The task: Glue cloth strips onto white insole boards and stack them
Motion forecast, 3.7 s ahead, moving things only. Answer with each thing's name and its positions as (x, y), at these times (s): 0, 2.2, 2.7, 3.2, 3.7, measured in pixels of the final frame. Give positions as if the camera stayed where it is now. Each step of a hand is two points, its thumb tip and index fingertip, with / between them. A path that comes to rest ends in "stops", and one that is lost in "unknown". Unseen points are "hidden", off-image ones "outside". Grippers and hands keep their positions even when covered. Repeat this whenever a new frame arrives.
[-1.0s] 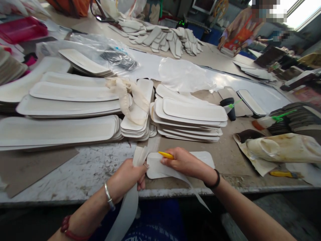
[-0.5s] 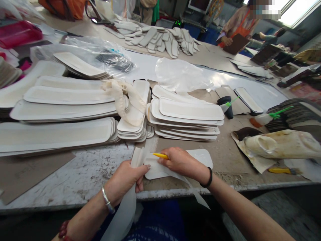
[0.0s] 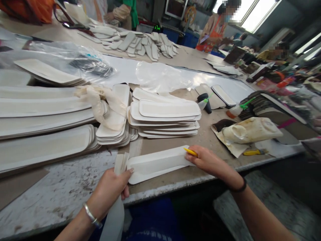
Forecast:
white insole board: (160, 164) (162, 169) (171, 170) (170, 176) (163, 180)
bunch of white cloth strips: (117, 197) (110, 183) (110, 215) (107, 220) (109, 188)
single white cloth strip: (160, 163) (162, 169) (171, 170) (170, 176) (163, 180)
yellow-handled glue brush: (193, 153) (214, 172) (218, 178) (221, 188) (217, 194)
left hand: (138, 167)/(129, 190) (131, 173)/(113, 200) (135, 176)/(118, 200) (130, 179)/(116, 199) (130, 180)/(114, 207)
right hand: (185, 155)/(187, 159) (206, 146)/(205, 163) (202, 162)/(209, 172) (205, 172)/(205, 176) (215, 166)/(206, 180)

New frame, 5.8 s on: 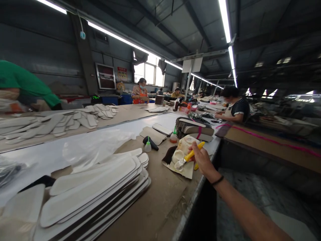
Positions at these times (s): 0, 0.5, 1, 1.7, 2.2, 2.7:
bunch of white cloth strips: hidden hidden outside outside (127, 238) outside
yellow-handled glue brush: (192, 154) (192, 156) (176, 185) (177, 221) (162, 212) (151, 205)
right hand: (193, 141)/(189, 149) (197, 142)/(195, 150) (182, 165)/(176, 174) (178, 212)/(170, 218) unknown

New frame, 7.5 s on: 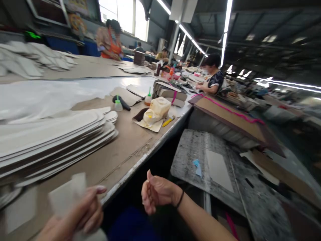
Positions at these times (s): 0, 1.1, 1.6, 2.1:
bunch of white cloth strips: (70, 204) (106, 206) (97, 218) hidden
left hand: (95, 188)/(102, 193) (117, 200)/(120, 199) (116, 191)/(116, 207) unknown
right hand: (142, 177)/(149, 200) (134, 172)/(104, 186) (118, 199)/(114, 193) (146, 171)/(148, 187)

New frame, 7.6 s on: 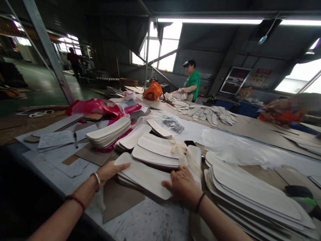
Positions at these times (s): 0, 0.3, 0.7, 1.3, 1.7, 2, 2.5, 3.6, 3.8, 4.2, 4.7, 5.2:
stack of long white insole boards: (144, 177) (139, 179) (131, 202) (152, 223) (162, 223) (165, 222) (165, 223) (163, 227) stops
left hand: (133, 164)/(130, 166) (129, 169)/(128, 165) (109, 204)/(106, 187) outside/(130, 201) (142, 224)/(158, 200) (146, 223)/(159, 198) (143, 228)/(160, 200) (141, 224)/(160, 201) (143, 223)/(161, 202) (141, 224)/(161, 202) (139, 224)/(159, 201) (139, 224)/(161, 201)
right hand: (164, 182)/(173, 181) (162, 190)/(174, 180) (165, 214)/(172, 205) outside/(185, 223) outside outside outside outside outside outside outside outside

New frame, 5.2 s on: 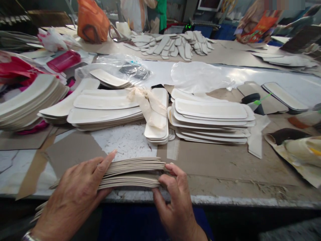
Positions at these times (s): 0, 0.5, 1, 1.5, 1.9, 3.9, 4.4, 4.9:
stack of long white insole boards: (117, 174) (118, 174) (114, 177) (116, 176) (119, 174) hidden hidden (129, 181)
small bundle of insole boards: hidden hidden hidden hidden hidden (197, 97) (197, 96) (160, 131)
right hand: (161, 186)/(157, 181) (159, 186)/(155, 182) (158, 188)/(154, 188) (160, 186)/(160, 184) (157, 182)/(165, 158) (207, 112)/(199, 107) (203, 109)/(200, 111) (171, 142)/(175, 140)

